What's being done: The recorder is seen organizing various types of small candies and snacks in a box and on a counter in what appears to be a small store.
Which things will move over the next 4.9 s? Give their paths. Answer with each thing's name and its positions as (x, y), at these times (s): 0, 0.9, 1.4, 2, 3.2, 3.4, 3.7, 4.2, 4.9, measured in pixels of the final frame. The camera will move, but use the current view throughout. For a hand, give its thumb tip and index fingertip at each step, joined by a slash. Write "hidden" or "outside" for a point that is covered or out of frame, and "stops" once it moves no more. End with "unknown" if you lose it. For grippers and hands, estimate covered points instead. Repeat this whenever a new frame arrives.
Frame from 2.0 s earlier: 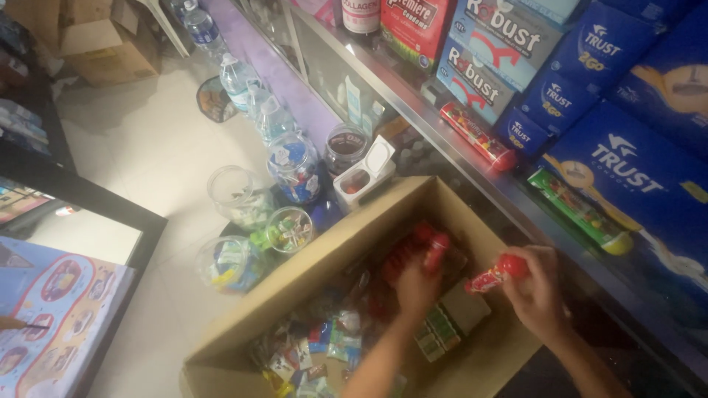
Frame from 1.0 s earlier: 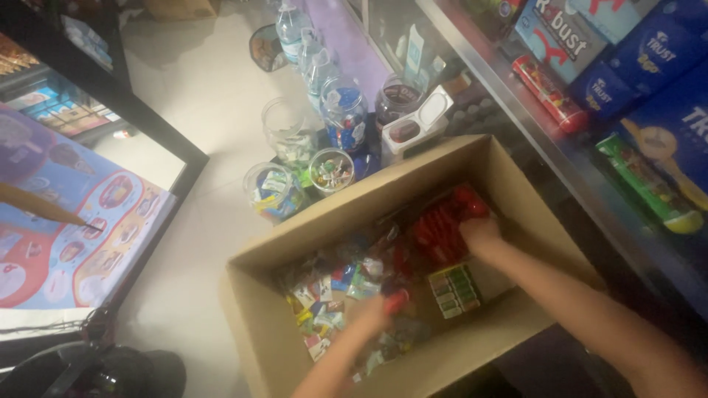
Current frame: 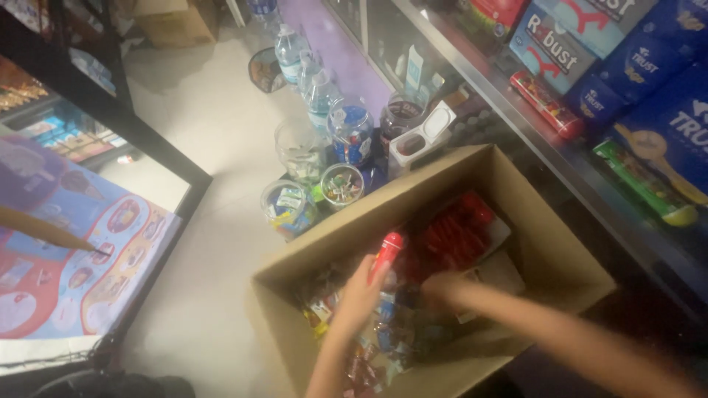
red candy tube with red cap: hidden (512, 215) hidden hidden (503, 225) (503, 223) (514, 205) (486, 190) hidden
red candy tube with red cap: (384, 259) (421, 249) (424, 267) (434, 265) hidden hidden hidden hidden hidden
left hand: (388, 267)/(383, 266) (424, 248)/(423, 243) (425, 265)/(425, 259) (435, 264)/(434, 256) (448, 255)/(444, 240) (465, 237)/(464, 225) (467, 231)/(469, 221) (461, 224)/(461, 216) (463, 236)/(458, 210)
right hand: (439, 297)/(438, 290) (512, 216)/(518, 204) (492, 228)/(497, 220) (498, 216)/(500, 217) (514, 236)/(506, 217) (522, 231)/(520, 220) (523, 212)/(520, 197) (493, 199)/(490, 183) (467, 209)/(461, 198)

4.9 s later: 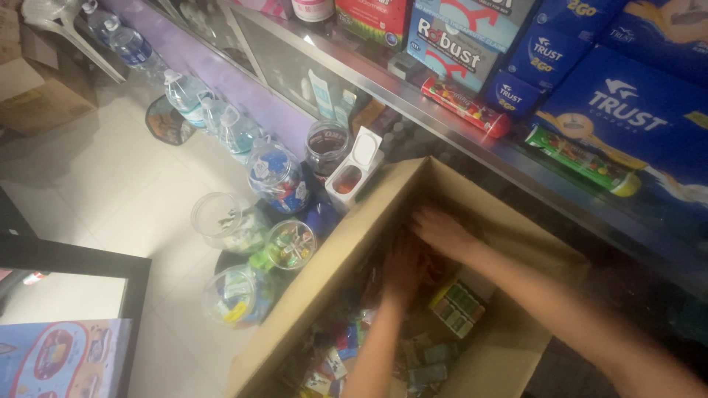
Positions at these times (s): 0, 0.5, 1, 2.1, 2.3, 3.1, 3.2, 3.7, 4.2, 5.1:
green candy tube with yellow cap: (582, 160) (582, 160) (582, 160) (582, 160) (570, 168) (396, 317) (389, 317) (371, 314) (370, 316) (380, 312)
red candy tube with colorful label: (465, 106) (465, 106) (465, 106) (465, 106) (465, 106) (465, 106) (465, 106) (464, 119) (440, 237) hidden
left hand: (427, 260)/(414, 235) (430, 267)/(419, 238) (427, 270)/(418, 239) (434, 370)/(431, 344) (425, 362)/(423, 338) (402, 349)/(380, 327) (396, 347)/(372, 325) (383, 332)/(356, 316) (383, 330)/(360, 313) (387, 335)/(368, 308)
right hand: (422, 234)/(412, 223) (441, 252)/(438, 246) (447, 260)/(440, 258) (599, 202)/(632, 173) (585, 205)/(606, 185) (449, 235)/(450, 198) (461, 188)/(472, 150) (473, 143)/(490, 124) (460, 236)/(445, 223) (435, 221)/(438, 213)

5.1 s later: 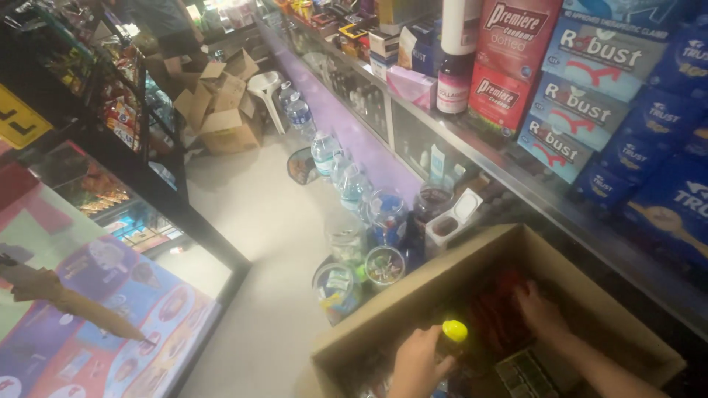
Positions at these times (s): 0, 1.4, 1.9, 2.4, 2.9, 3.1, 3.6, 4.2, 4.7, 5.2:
green candy tube with yellow cap: (449, 341) (537, 306) (551, 304) (558, 300) (546, 303) (536, 307) (536, 314) stops
left hand: (453, 358)/(441, 329) (472, 372)/(463, 343) (504, 363)/(504, 351) (531, 341)/(526, 334) (517, 341)/(520, 335) (511, 340)/(513, 335) (492, 336)/(494, 325) (437, 353)/(437, 337) (416, 346)/(416, 334) (413, 348)/(411, 336)
right hand: (517, 294)/(521, 289) (539, 308)/(543, 298) (552, 309)/(558, 292) (560, 305)/(565, 289) (547, 309)/(550, 297) (540, 317)/(539, 299) (550, 320)/(540, 300) (545, 321)/(540, 301) (551, 327)/(543, 308) (482, 354)/(477, 341)

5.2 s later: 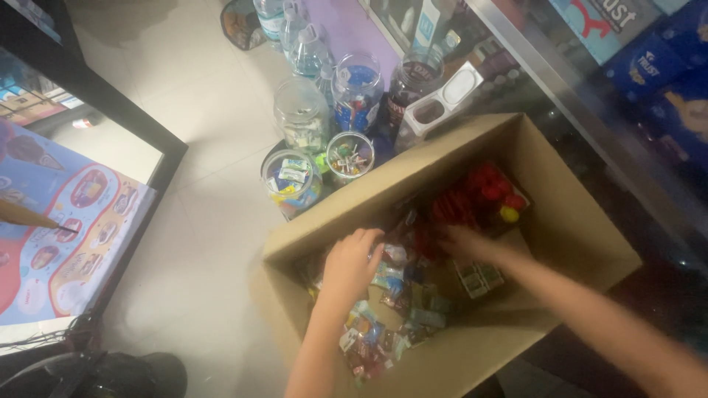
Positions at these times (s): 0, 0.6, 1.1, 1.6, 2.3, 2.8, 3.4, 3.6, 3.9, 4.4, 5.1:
small red and white candy packet: hidden hidden hidden hidden (362, 254) (355, 248) (365, 234) stops
small red and white candy packet: hidden hidden hidden hidden hidden (404, 260) (401, 222) (425, 201) (452, 197) hidden hidden
left hand: (380, 247)/(379, 235) (380, 245)/(377, 233) (375, 247)/(371, 234) (354, 260)/(353, 253) (370, 266)/(357, 243) (365, 254)/(348, 251) (359, 246)/(359, 224) stops
right hand: (441, 242)/(437, 230) (457, 234)/(453, 227) (449, 236)/(446, 225) (392, 260)/(384, 248) (410, 239)/(408, 233) (412, 253)/(408, 253) (409, 218)/(395, 211) (430, 203)/(423, 192) (445, 200)/(449, 190) (442, 215)/(444, 206) (436, 210)/(434, 203)

